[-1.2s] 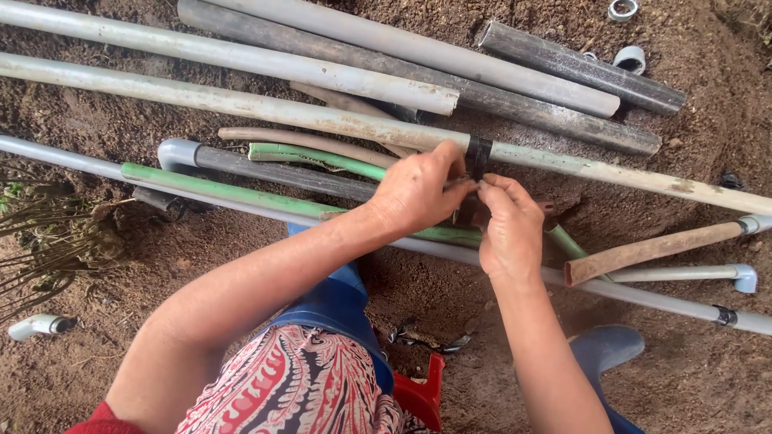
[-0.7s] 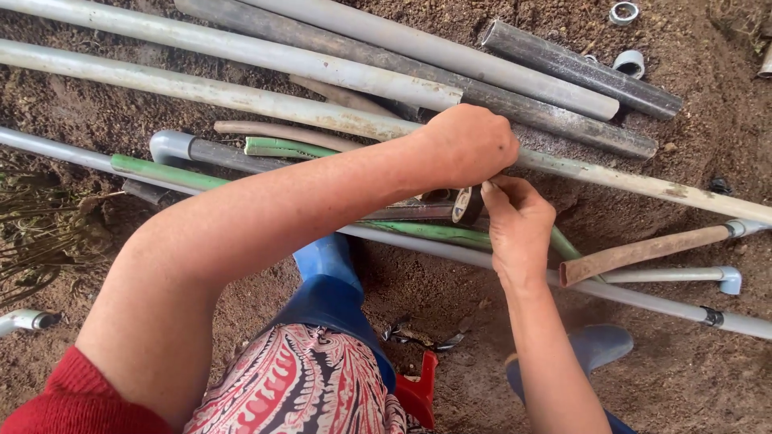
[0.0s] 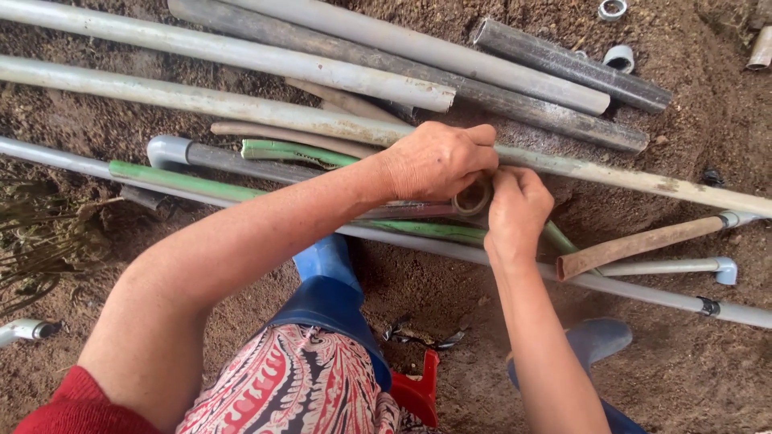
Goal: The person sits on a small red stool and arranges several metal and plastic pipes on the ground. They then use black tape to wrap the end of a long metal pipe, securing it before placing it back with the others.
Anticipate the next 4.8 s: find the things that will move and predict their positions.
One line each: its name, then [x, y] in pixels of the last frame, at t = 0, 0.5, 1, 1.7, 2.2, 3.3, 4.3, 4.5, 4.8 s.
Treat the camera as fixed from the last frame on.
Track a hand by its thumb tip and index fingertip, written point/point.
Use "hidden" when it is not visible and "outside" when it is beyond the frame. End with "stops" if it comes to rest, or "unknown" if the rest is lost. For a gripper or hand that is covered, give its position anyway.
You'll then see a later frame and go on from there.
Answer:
long pale pipe with black taped joint: [478, 151] [482, 154] [484, 153] [491, 152] [480, 150] [479, 150] [498, 192] [499, 182] [495, 166]
roll of black tape: [472, 195] [471, 202] [474, 213] [475, 255] [511, 222] [464, 227] [466, 238] [466, 252] [481, 250]
left hand: [481, 172]/[478, 170] [484, 175]/[481, 166] [481, 165]/[478, 160] [485, 168]/[495, 158] [475, 145]/[492, 131] [464, 153]/[472, 131] [472, 212]/[486, 177] [473, 198]/[488, 162] [472, 186]/[493, 154]
right hand: [495, 170]/[489, 167] [474, 178]/[483, 175] [479, 190]/[480, 190] [479, 231]/[483, 218] [496, 203]/[506, 196] [475, 183]/[474, 186] [472, 200]/[469, 210] [470, 207]/[471, 210] [475, 205]/[475, 199]

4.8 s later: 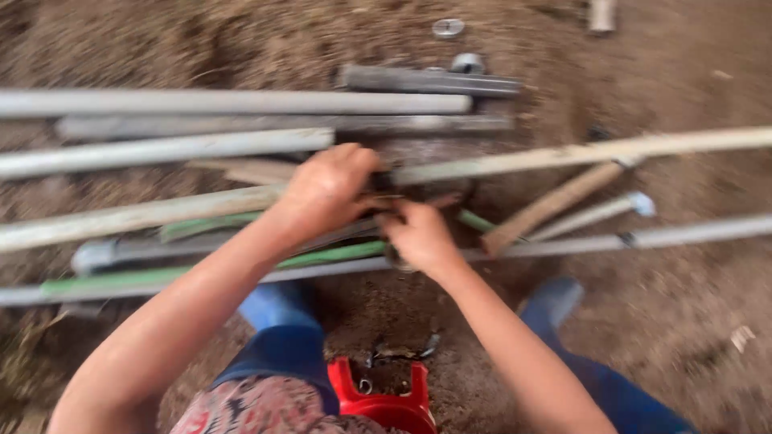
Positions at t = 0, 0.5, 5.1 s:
long pale pipe with black taped joint: [381, 180] [377, 178] [231, 97]
roll of black tape: [399, 254] hidden [509, 219]
left hand: [370, 202]/[373, 171] [348, 208]/[358, 171] outside
right hand: [378, 217]/[381, 212] [571, 285]/[561, 259] [591, 136]/[618, 132]

